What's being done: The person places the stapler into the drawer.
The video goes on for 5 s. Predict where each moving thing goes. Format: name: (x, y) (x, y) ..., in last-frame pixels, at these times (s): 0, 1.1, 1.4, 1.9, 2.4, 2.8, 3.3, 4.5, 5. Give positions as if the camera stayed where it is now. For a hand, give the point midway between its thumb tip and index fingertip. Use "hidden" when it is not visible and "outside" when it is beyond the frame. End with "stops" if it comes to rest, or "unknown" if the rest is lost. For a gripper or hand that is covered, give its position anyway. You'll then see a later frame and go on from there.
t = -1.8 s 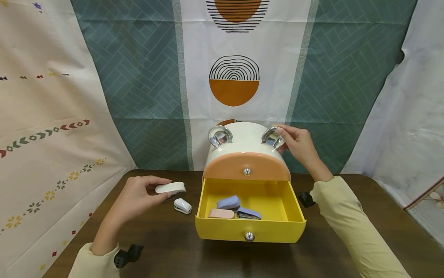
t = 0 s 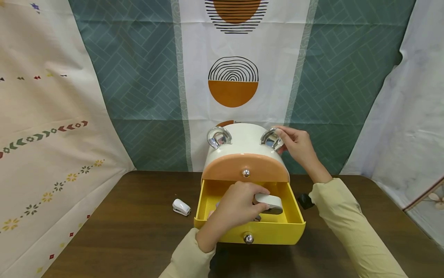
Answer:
cream stapler: (268, 203) (273, 212) stops
white stapler: (181, 207) (181, 207) (181, 207) (181, 207) (181, 207) (181, 207) (182, 208) (175, 198) (177, 186)
left hand: (268, 202) (270, 206) (250, 197) (205, 185) (185, 190) (180, 198) (176, 205) (169, 197) (170, 187)

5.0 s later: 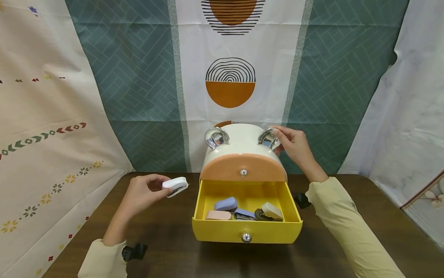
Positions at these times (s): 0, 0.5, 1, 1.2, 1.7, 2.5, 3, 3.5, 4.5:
white stapler: (175, 186) (192, 182) (218, 184) (230, 187) (252, 190) (260, 198) (261, 201) (256, 200) (256, 200)
left hand: (168, 188) (186, 183) (211, 187) (222, 190) (245, 193) (250, 201) (249, 201) (231, 188) (226, 226)

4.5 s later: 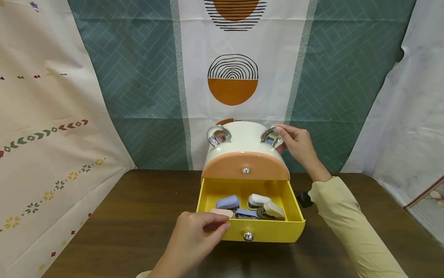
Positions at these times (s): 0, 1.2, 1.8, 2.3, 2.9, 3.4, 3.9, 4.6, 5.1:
yellow drawer: (248, 215) (248, 215) (248, 214) (249, 214) (248, 206) (247, 199) (246, 194) (245, 190) (245, 189)
left hand: (229, 224) (247, 242) (246, 240) (246, 240) (245, 228) (243, 216) (241, 205) (240, 197) (241, 196)

